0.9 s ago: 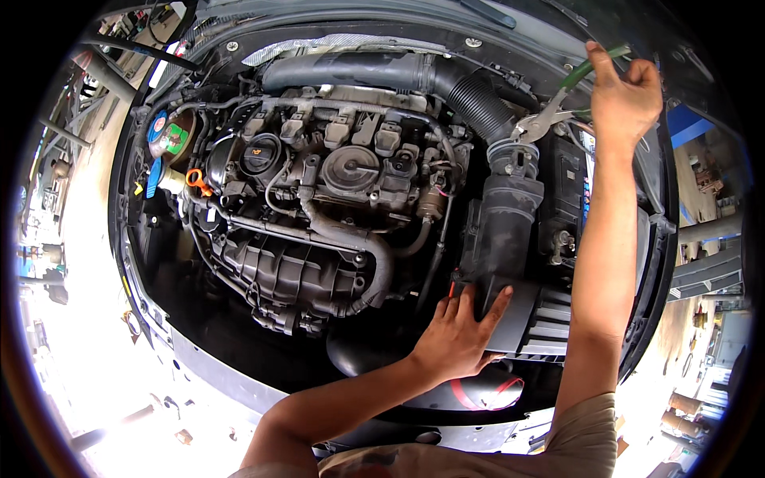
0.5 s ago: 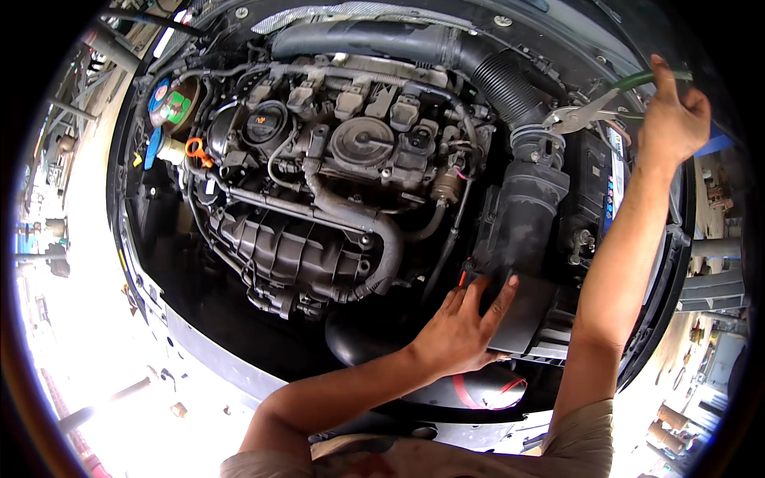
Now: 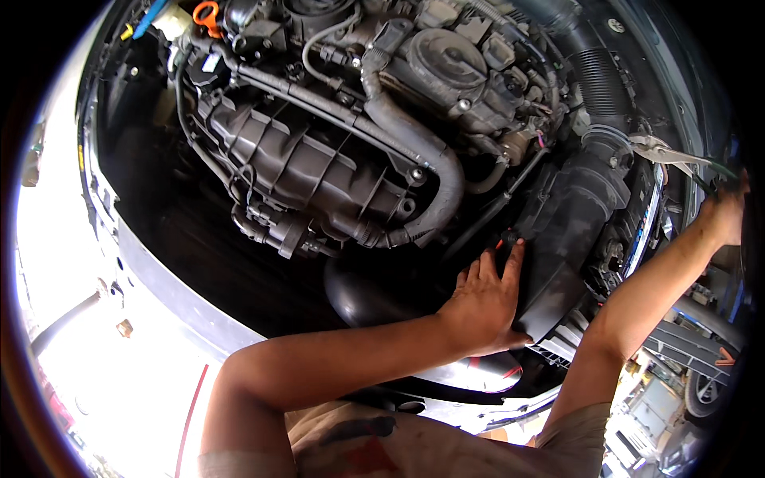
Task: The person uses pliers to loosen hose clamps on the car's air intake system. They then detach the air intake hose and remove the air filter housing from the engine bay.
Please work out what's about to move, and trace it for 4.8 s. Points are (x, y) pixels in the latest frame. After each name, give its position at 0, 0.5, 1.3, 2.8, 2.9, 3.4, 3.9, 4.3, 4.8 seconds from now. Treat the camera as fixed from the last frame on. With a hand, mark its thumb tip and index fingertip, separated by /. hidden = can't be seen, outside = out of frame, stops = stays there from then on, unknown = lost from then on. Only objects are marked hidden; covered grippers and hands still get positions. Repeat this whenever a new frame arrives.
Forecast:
green-handled pliers: (681, 160) (695, 167) (678, 162) (694, 164) (692, 161) (693, 159) (691, 165) (697, 164) (689, 133)
metal spring hose clamp: (608, 136) (615, 144) (626, 141) (691, 215) (689, 211) (689, 206) (685, 206) (694, 215) (675, 190)
left hand: (522, 337)/(512, 247) (544, 318)/(527, 247) (549, 306)/(529, 234) (537, 270)/(500, 220) (535, 267)/(501, 215) (533, 266)/(507, 220) (520, 266)/(483, 214) (561, 247)/(515, 164) (673, 168)/(675, 130)

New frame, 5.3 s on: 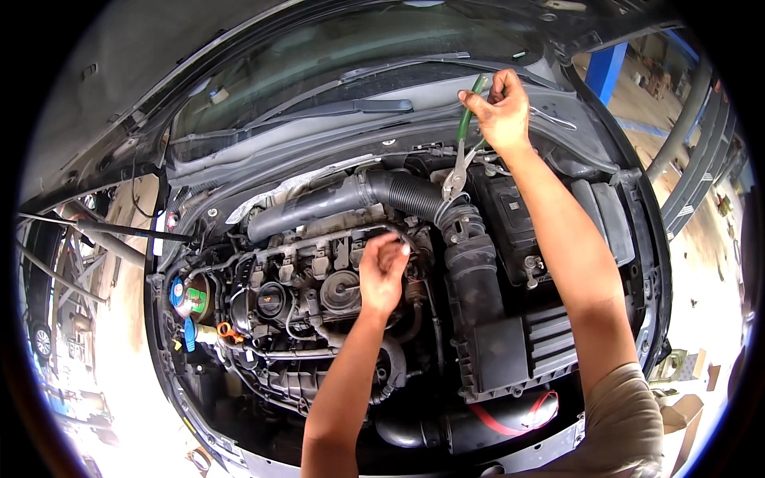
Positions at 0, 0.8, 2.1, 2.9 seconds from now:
green-handled pliers: (463, 153) (466, 156) (446, 160) (312, 389)
metal spring hose clamp: (451, 204) (432, 213) (442, 208) (454, 210)
left hand: (407, 248)/(395, 235) (412, 265)/(407, 261) (454, 165)/(461, 166) (297, 372)/(309, 354)
right hand: (459, 94)/(496, 98) (468, 97)/(503, 101) (458, 123)/(489, 110) (331, 391)/(335, 382)

